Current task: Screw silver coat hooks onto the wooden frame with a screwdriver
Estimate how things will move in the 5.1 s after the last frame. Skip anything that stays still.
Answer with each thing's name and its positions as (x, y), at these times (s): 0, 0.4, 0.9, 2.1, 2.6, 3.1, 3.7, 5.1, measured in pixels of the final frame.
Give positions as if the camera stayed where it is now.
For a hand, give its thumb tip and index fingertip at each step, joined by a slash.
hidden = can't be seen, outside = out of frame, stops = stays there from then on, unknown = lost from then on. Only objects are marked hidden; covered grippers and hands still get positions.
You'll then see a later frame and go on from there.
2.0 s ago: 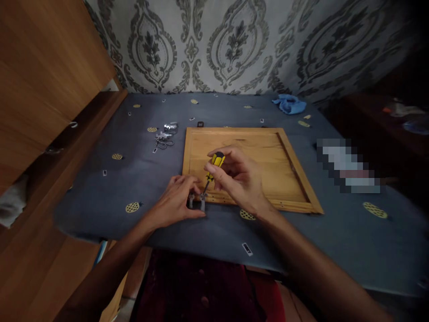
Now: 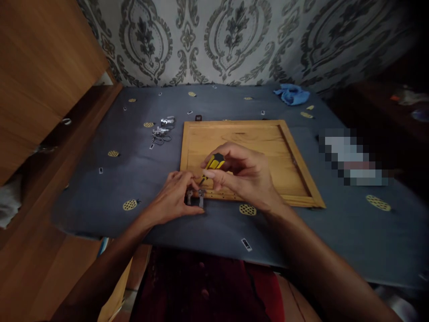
yellow and black screwdriver: (210, 170) (213, 167) (209, 170) (210, 169) (225, 162) (216, 168) (210, 173) (212, 173)
right hand: (202, 177)/(212, 169) (203, 172)/(216, 166) (199, 175)/(204, 167) (199, 172)/(208, 163) (218, 154)/(234, 156) (203, 166)/(220, 163) (198, 178)/(217, 170) (200, 179)/(213, 168)

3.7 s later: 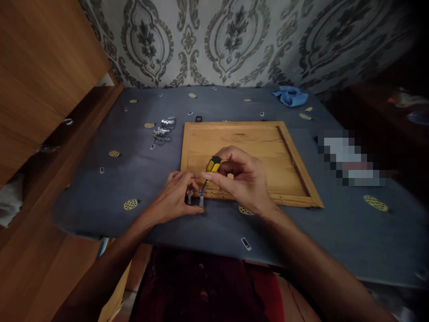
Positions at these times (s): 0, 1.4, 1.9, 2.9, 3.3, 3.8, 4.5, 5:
yellow and black screwdriver: (210, 173) (212, 172) (219, 168) (211, 171) (224, 166) (215, 168) (221, 166) (214, 169)
left hand: (203, 209)/(197, 189) (203, 209)/(197, 189) (203, 209)/(201, 181) (203, 209)/(197, 189) (203, 209)/(201, 180) (203, 209)/(200, 186) (203, 209)/(199, 185) (203, 209)/(198, 189)
right hand: (199, 177)/(218, 169) (201, 178)/(213, 168) (207, 165)/(224, 162) (202, 178)/(209, 167) (212, 163)/(231, 159) (202, 169)/(218, 164) (209, 169)/(224, 166) (204, 171)/(218, 172)

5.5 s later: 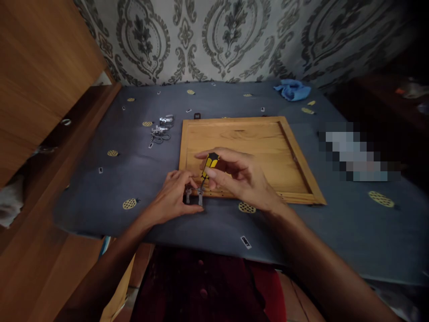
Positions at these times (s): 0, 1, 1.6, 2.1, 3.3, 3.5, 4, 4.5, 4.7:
yellow and black screwdriver: (208, 168) (213, 169) (215, 171) (214, 167) (214, 172) (210, 171) (213, 171) (222, 168) (216, 168)
right hand: (200, 172)/(200, 168) (197, 173)/(216, 168) (201, 178)/(217, 172) (199, 171)/(215, 170) (199, 180)/(205, 171) (200, 178)/(211, 180) (201, 180)/(204, 167) (203, 168)/(225, 170) (201, 169)/(223, 174)

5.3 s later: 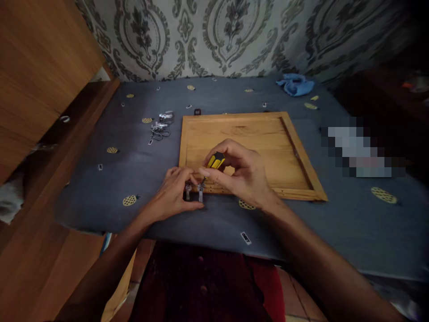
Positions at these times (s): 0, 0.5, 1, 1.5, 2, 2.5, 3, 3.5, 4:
yellow and black screwdriver: (212, 166) (212, 169) (215, 165) (213, 165) (211, 167) (206, 167) (219, 160) (213, 161) (210, 165)
right hand: (196, 172)/(208, 165) (194, 176)/(216, 175) (198, 167)/(221, 171) (196, 169)/(209, 168) (196, 173)/(222, 169) (198, 175)/(211, 178) (203, 163)/(219, 166) (198, 167)/(215, 169) (199, 175)/(201, 166)

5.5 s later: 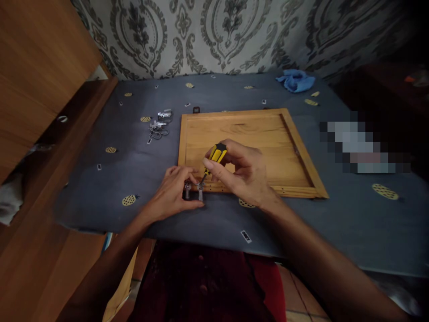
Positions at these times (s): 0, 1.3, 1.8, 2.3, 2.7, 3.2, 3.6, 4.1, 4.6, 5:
yellow and black screwdriver: (213, 161) (209, 165) (222, 149) (230, 143) (229, 151) stops
left hand: (201, 202)/(197, 181) (200, 202)/(196, 183) (200, 201)/(199, 174) (200, 202)/(199, 176) (200, 202)/(199, 174) (201, 202)/(201, 174) stops
right hand: (199, 164)/(213, 169) (198, 173)/(204, 174) (215, 144)/(218, 148) (232, 128)/(238, 129) (222, 162)/(215, 164) (215, 196)/(202, 189) (215, 197)/(203, 193) stops

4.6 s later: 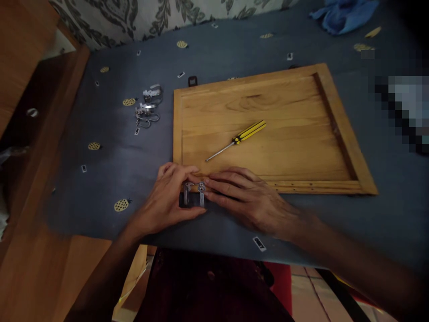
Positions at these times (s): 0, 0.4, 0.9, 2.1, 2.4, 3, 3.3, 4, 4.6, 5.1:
left hand: (202, 204)/(202, 173) (201, 204)/(202, 173) (202, 206)/(202, 173) (201, 205)/(202, 171) (202, 206)/(201, 172) (127, 131)/(129, 127) (134, 128)/(135, 127) (131, 129)/(135, 128) (133, 131)/(138, 125) (133, 132)/(138, 130)

